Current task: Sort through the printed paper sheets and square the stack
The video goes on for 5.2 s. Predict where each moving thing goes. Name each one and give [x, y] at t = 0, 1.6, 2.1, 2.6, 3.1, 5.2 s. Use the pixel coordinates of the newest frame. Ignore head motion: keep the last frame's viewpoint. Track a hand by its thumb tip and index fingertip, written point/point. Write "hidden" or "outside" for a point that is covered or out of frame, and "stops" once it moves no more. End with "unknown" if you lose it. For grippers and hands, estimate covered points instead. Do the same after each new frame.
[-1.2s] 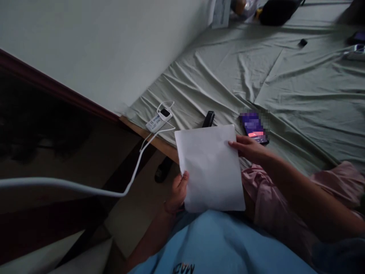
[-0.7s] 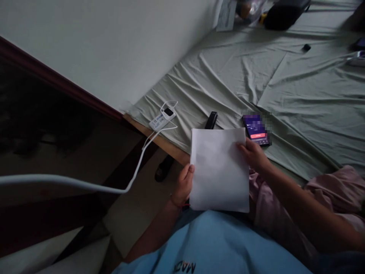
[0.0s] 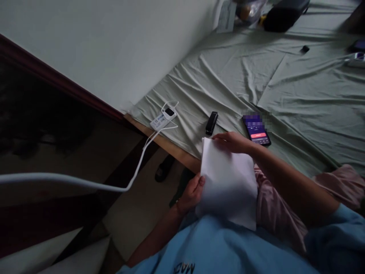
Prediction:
stack of white paper sheets: [228, 181] [219, 172] [219, 173] [218, 175] [214, 168] [221, 155]
left hand: [205, 176]/[210, 179] [204, 143]/[204, 146] unknown
right hand: [216, 140]/[213, 144] [219, 132]/[219, 134] [218, 129]/[207, 125] [218, 132]/[208, 127] [236, 148]/[236, 141] [245, 148]/[245, 152]

